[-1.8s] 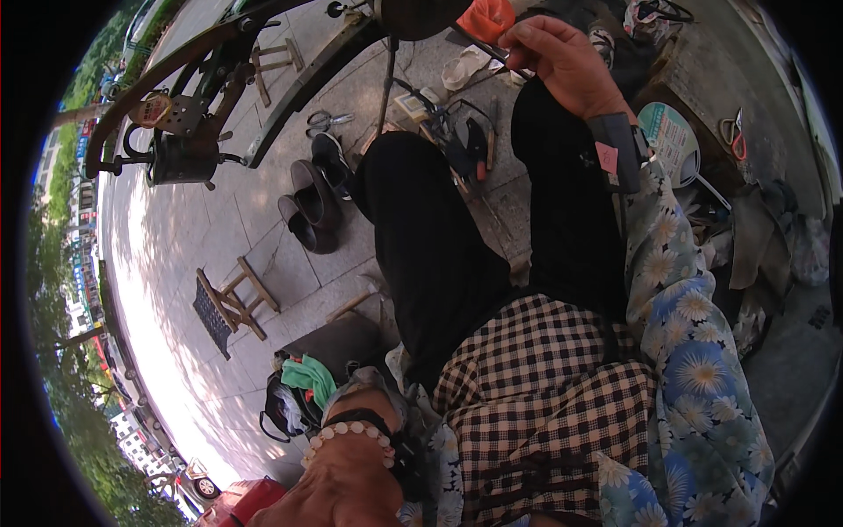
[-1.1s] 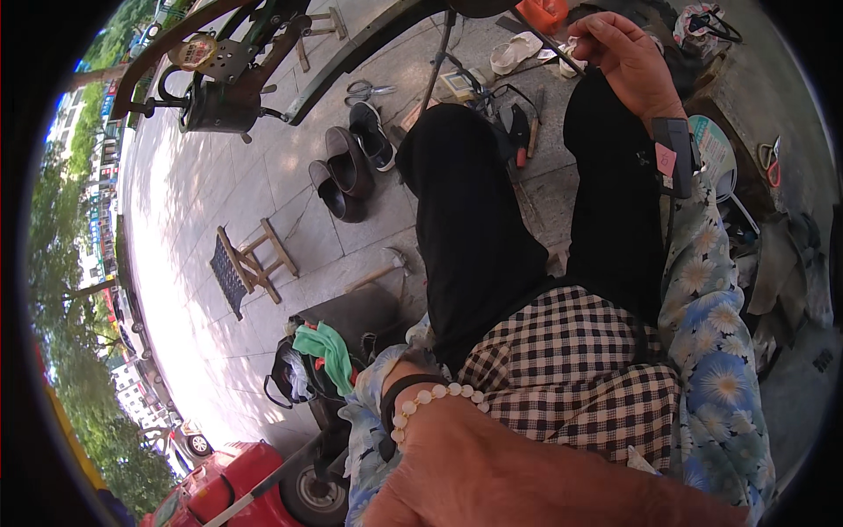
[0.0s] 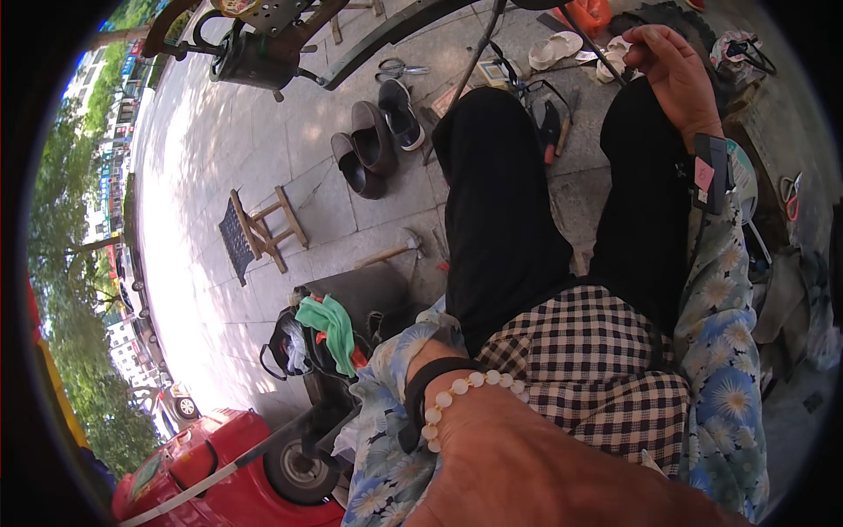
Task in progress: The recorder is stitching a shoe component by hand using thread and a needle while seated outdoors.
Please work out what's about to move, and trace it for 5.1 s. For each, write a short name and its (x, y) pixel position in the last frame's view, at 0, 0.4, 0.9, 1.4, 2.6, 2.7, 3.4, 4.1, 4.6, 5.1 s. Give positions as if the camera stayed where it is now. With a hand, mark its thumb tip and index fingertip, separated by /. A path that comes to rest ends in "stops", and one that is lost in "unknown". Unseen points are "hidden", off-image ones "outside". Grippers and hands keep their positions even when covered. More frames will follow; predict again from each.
left hand: (492, 463)/(563, 458) (462, 469)/(548, 463) (438, 498)/(539, 489) outside/(650, 508) (556, 514)/(625, 495) (547, 519)/(620, 499) outside/(580, 517) outside outside outside/(603, 501)

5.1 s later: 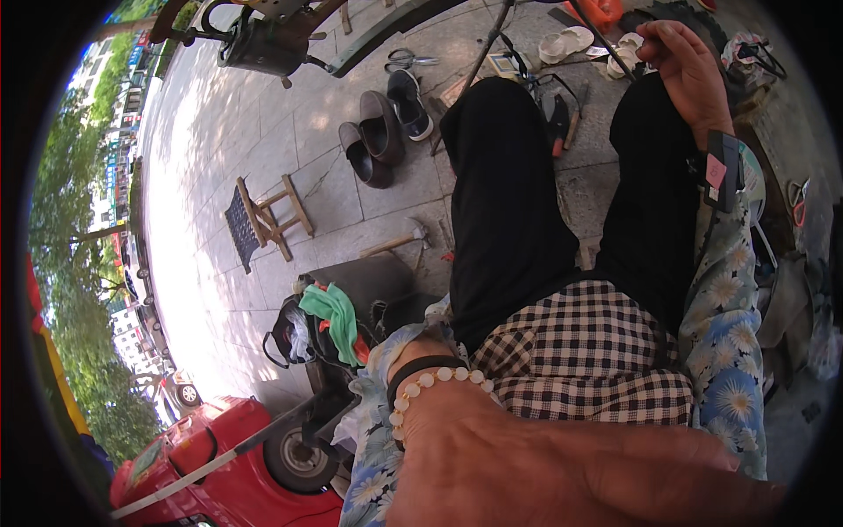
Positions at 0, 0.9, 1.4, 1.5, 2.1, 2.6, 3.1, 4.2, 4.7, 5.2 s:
left hand: (541, 526)/(603, 499) (642, 275)/(633, 269) (642, 243)/(644, 219) (638, 194)/(639, 181) (609, 178)/(611, 159) (625, 82)/(629, 76) (560, 51)/(575, 61) (543, 32)/(558, 41) (549, 34)/(561, 38) (542, 36)/(556, 43)
right hand: (668, 28)/(649, 22) (663, 38)/(648, 35) (666, 41)/(654, 41) (668, 47)/(657, 45) (662, 43)/(653, 47) outside (561, 46)/(547, 52) (551, 33)/(537, 31) (552, 35)/(541, 29) (552, 42)/(539, 35)

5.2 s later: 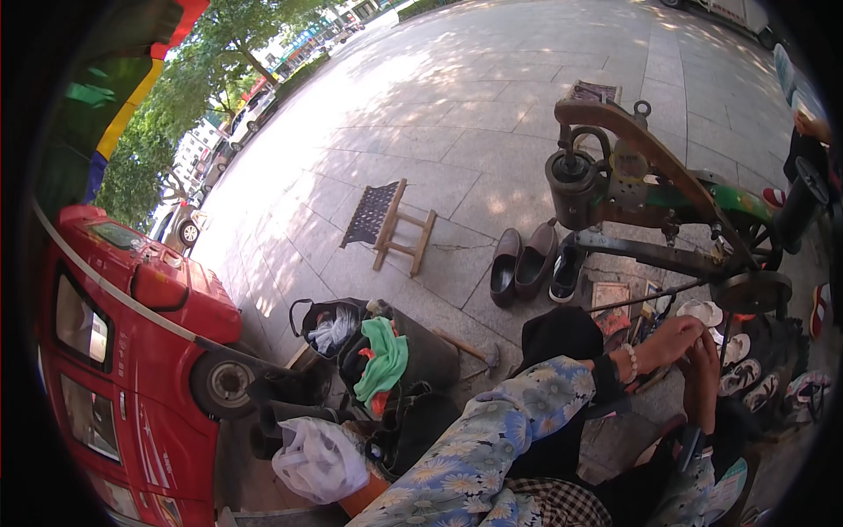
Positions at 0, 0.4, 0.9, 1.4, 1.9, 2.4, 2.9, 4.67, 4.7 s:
left hand: (698, 329)/(700, 338) (699, 329)/(699, 340) (709, 335)/(709, 336) (708, 347)/(710, 322) (707, 349)/(711, 321) (708, 342)/(709, 322) (704, 316)/(712, 339) (704, 330)/(708, 359) (704, 330)/(708, 359)
right hand: (700, 340)/(697, 323) (696, 342)/(696, 323) (701, 341)/(700, 321) (700, 346)/(698, 320) (702, 346)/(698, 319) (699, 344)/(700, 319) (697, 349)/(692, 330) (688, 364)/(688, 336) (688, 364)/(688, 336)

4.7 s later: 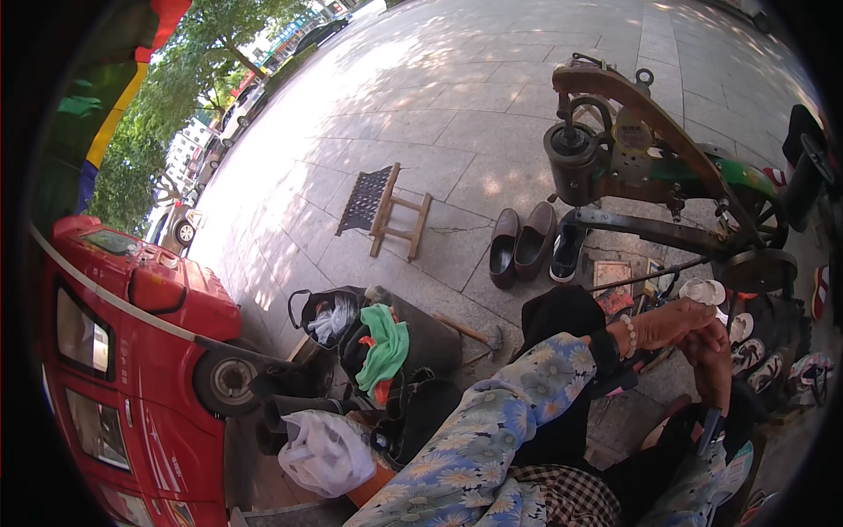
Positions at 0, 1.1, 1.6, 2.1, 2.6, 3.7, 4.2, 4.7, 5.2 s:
left hand: (711, 309)/(715, 339) (709, 308)/(711, 340) (694, 303)/(702, 334) (697, 317)/(706, 346) (696, 313)/(702, 341) (703, 327)/(702, 350) (710, 324)/(715, 338) (713, 327)/(717, 343) (707, 327)/(711, 339)
right hand: (694, 344)/(693, 315) (691, 340)/(694, 322) (678, 346)/(684, 329) (677, 356)/(684, 338) (681, 351)/(686, 337) (670, 353)/(675, 327) (691, 350)/(695, 320) (695, 357)/(699, 321) (686, 351)/(693, 318)

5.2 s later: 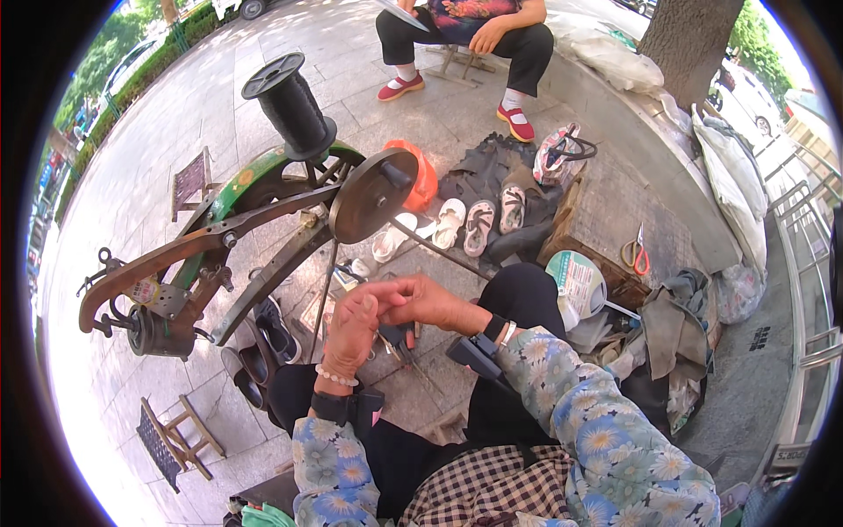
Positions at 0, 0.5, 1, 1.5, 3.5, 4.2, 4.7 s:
left hand: (367, 295)/(393, 287) (366, 294)/(393, 286) (364, 296)/(392, 287) (304, 276)/(349, 275) (309, 278)/(354, 291) stops
right hand: (388, 318)/(365, 292) (388, 316)/(366, 290) (388, 316)/(366, 294) (398, 303)/(383, 285) (388, 312)/(384, 309) (386, 316)/(383, 308) (384, 319)/(380, 309)

